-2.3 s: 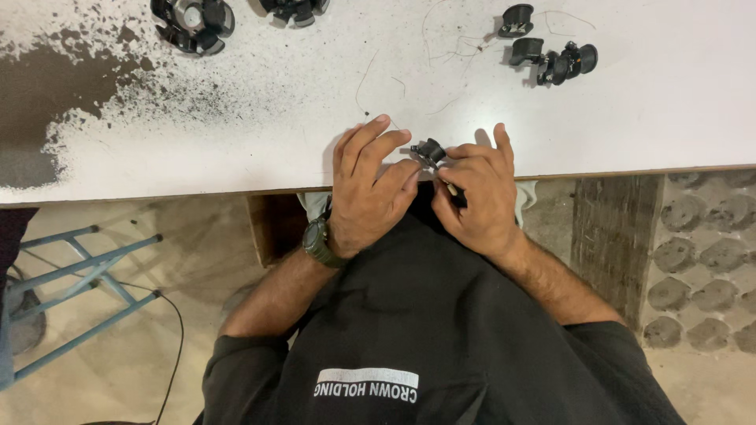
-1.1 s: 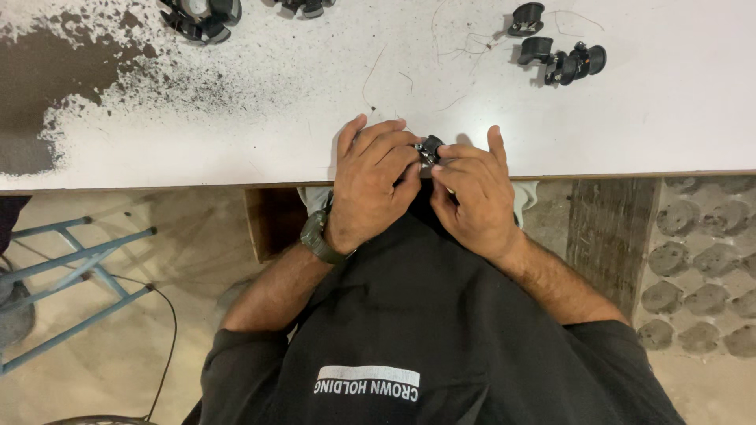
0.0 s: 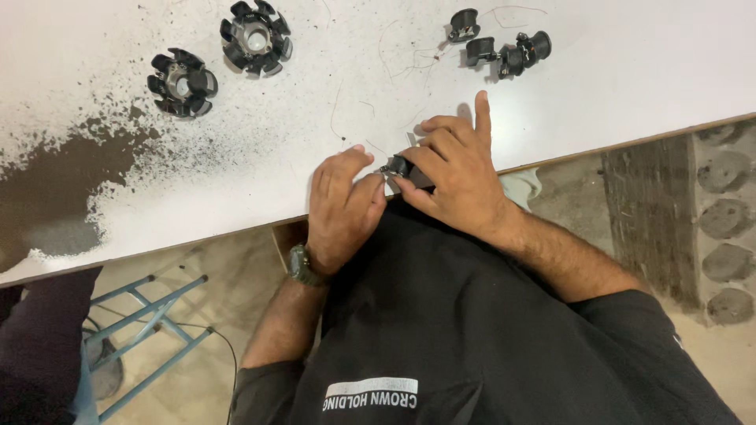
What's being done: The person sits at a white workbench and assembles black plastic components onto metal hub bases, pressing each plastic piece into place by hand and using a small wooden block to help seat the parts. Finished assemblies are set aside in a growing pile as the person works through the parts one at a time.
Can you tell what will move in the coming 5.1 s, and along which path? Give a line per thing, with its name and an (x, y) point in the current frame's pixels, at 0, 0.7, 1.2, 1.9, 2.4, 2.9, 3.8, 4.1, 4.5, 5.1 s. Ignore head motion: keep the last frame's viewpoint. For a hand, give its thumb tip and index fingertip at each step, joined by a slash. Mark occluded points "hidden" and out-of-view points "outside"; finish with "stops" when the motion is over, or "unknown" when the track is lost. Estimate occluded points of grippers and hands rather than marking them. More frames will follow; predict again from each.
small black plastic bobbin: (397, 166) (397, 166) (401, 167) (403, 166) (505, 90) hidden hidden hidden hidden hidden
bunch of black plastic bobbins: (501, 48) (501, 48) (501, 48) (501, 48) (501, 48) outside hidden hidden hidden hidden
small blade with tan handle: hidden hidden (425, 195) (516, 136) (601, 81) (593, 68) (461, 121) (484, 100) (437, 101) (412, 103)
black stator with metal hub: (256, 39) (256, 39) (256, 39) (256, 39) (256, 39) (256, 39) (321, 46) (371, 116) (377, 124) (390, 123)
left hand: (378, 180)/(379, 174) (381, 179)/(374, 174) (386, 180)/(379, 175) (388, 180)/(382, 176) (488, 146)/(470, 61) outside (351, 69)/outside (366, 160)/(334, 103) (363, 196)/(306, 141) (396, 134)/(382, 123)
right hand: (400, 183)/(406, 155) (406, 183)/(409, 152) (415, 188)/(414, 184) (415, 186)/(412, 183) (583, 97)/(616, 79) (590, 80)/(602, 73) (458, 128)/(460, 126) (485, 112)/(486, 106) (441, 109)/(438, 102) (412, 111)/(424, 106)

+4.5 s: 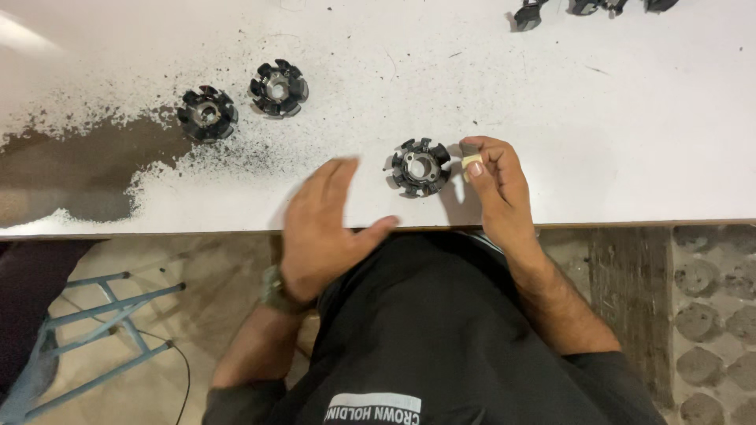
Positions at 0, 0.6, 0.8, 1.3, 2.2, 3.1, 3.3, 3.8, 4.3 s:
small blade with tan handle: (471, 159) (450, 157) (449, 161) (455, 185) stops
left hand: (392, 225)/(355, 167) (431, 178)/(420, 167) (393, 189)/(389, 180) (430, 178)/(427, 161) (427, 177)/(422, 173) (416, 174)/(407, 159) (425, 173)/(418, 156) (417, 163)/(419, 151) (418, 168)/(419, 156)
right hand: (475, 166)/(471, 160) (449, 163)/(460, 161) (448, 168)/(458, 166) (452, 189)/(461, 177) (446, 184)/(451, 174) (450, 179)/(457, 171) (447, 176)/(455, 169) stops

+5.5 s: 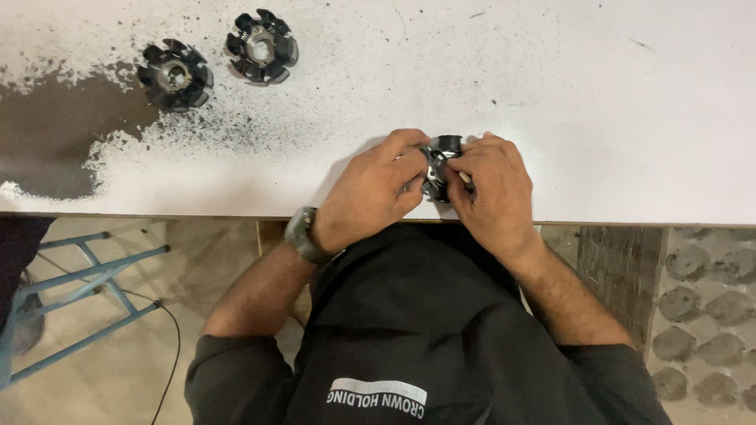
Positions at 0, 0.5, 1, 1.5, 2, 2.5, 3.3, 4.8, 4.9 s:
small blade with tan handle: (461, 176) (553, 146) (479, 173) (475, 175) (466, 194) (472, 190) (466, 191) (480, 187) (477, 187)
black stator with metal hub: (437, 168) (572, 120) (602, 123) stops
black stator with metal hub: (261, 46) (311, 76) (437, 175) (440, 180) stops
left hand: (409, 174)/(410, 161) (338, 110)/(296, 28) (449, 194)/(435, 171) (421, 203)/(425, 183) (434, 181)/(433, 169) (441, 178)/(435, 170) (433, 181)/(434, 173) (433, 176)/(428, 154) (439, 174)/(436, 152)
right hand: (453, 172)/(458, 162) (547, 156)/(562, 152) (469, 172)/(478, 166) (465, 174)/(475, 164) (458, 192)/(464, 183) (463, 188)/(470, 180) (459, 188)/(465, 181) (472, 183)/(479, 177) (469, 181)/(474, 174)

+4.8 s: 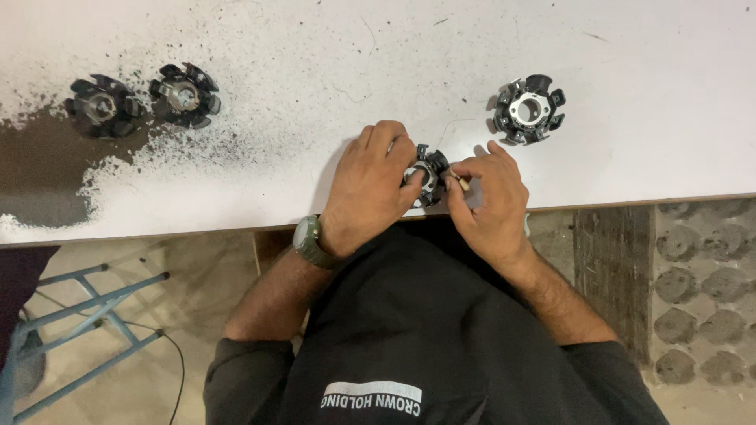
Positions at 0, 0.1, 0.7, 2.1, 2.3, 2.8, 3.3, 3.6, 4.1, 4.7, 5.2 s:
small blade with tan handle: (459, 181) (457, 181) (458, 177) (449, 194) (452, 195) (529, 144) (508, 171) (507, 176) (446, 191) (441, 197) (437, 210)
black stator with metal hub: (422, 177) (427, 174) (432, 177) (429, 180) (430, 180) (501, 150) (522, 141) (533, 140) stops
black stator with metal hub: (184, 96) (184, 96) (184, 96) (184, 96) (184, 96) (189, 99) (359, 155) (408, 168) (424, 185) (411, 194) (401, 193)
left hand: (415, 175)/(407, 154) (420, 173)/(415, 152) (413, 165)/(416, 152) (411, 182)/(410, 171) (414, 184)/(414, 171) (263, 94)/(171, 41) (362, 189)/(390, 91) (415, 217)/(423, 109) (415, 209)/(422, 160) (405, 197)/(401, 184) (405, 203)/(405, 191)
right hand: (452, 178)/(457, 171) (449, 177)/(453, 169) (447, 177)/(451, 170) (437, 186)/(443, 180) (440, 186)/(443, 180) (520, 143)/(530, 141) (509, 171)/(522, 169) (504, 181)/(519, 177) (440, 190)/(445, 183) (433, 196)/(437, 189) (430, 205)/(431, 196)

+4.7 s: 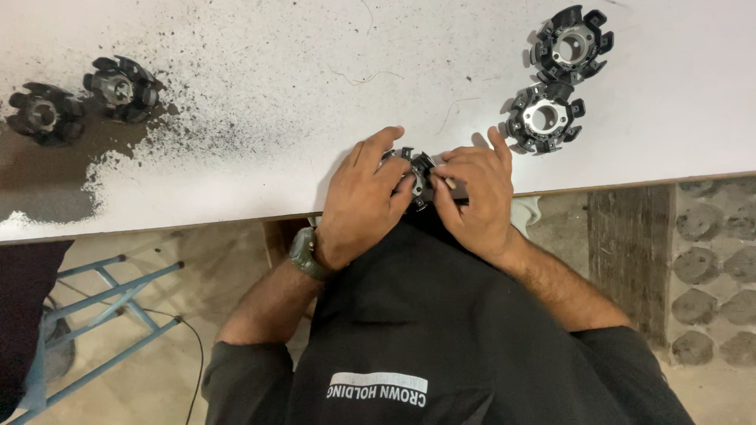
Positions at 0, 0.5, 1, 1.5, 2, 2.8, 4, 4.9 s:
small blade with tan handle: (446, 181) (442, 194) (445, 194) (448, 192) (446, 179) (443, 191) (520, 141) (448, 154)
black stator with metal hub: (411, 179) (405, 179) (411, 175) (406, 178) (409, 178) (415, 177) (491, 143) (531, 113)
black stator with metal hub: (122, 90) (122, 90) (122, 90) (122, 90) (122, 90) (122, 90) (381, 26) (406, 158)
left hand: (409, 182)/(404, 168) (409, 188)/(408, 175) (412, 181)/(406, 175) (403, 172)/(395, 156) (397, 170)/(397, 153) (402, 167)/(401, 152) (362, 67)/outside (390, 158)/(380, 156)
right hand: (438, 180)/(442, 173) (435, 190)/(436, 180) (435, 191)/(437, 181) (439, 185)/(444, 177) (436, 177)/(441, 169) (432, 185)/(436, 175) (510, 136)/(517, 130) (441, 152)/(446, 145)

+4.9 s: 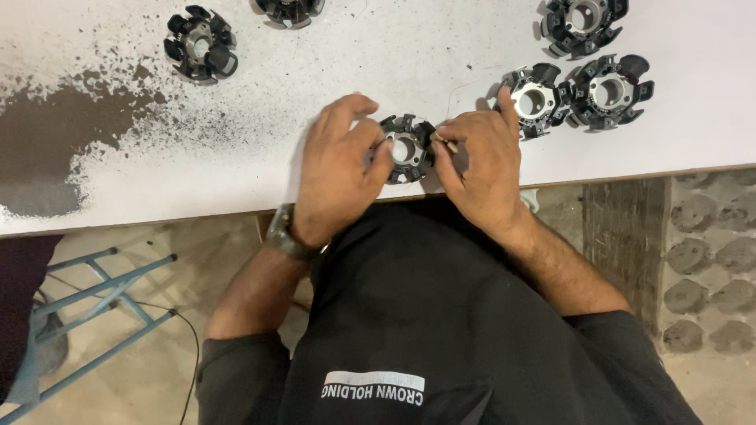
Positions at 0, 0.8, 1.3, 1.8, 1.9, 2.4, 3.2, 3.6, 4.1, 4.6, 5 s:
small blade with tan handle: (446, 144) (444, 165) (438, 164) (440, 165) (439, 168) (449, 155) (446, 148) (446, 159) (445, 164) (439, 173) hidden
black stator with metal hub: (404, 149) (407, 150) (406, 149) (406, 150) (406, 151) (407, 152) (406, 155) (414, 162) stops
left hand: (387, 149)/(377, 147) (406, 155)/(405, 143) (412, 156)/(410, 146) (408, 156)/(404, 147) (408, 156)/(405, 147) (405, 155)/(393, 136) (390, 152)/(394, 142) (395, 153)/(399, 138) (401, 151)/(403, 139) (394, 157)/(396, 149) (395, 167)/(397, 156)
right hand: (439, 143)/(445, 135) (435, 161)/(439, 153) (433, 163)/(433, 152) (431, 162)/(432, 154) (430, 161)/(429, 154) (440, 152)/(444, 144) (434, 147)/(437, 139) (433, 156)/(437, 148) (431, 160)/(438, 152) (426, 168)/(432, 160) (426, 165)/(425, 159)

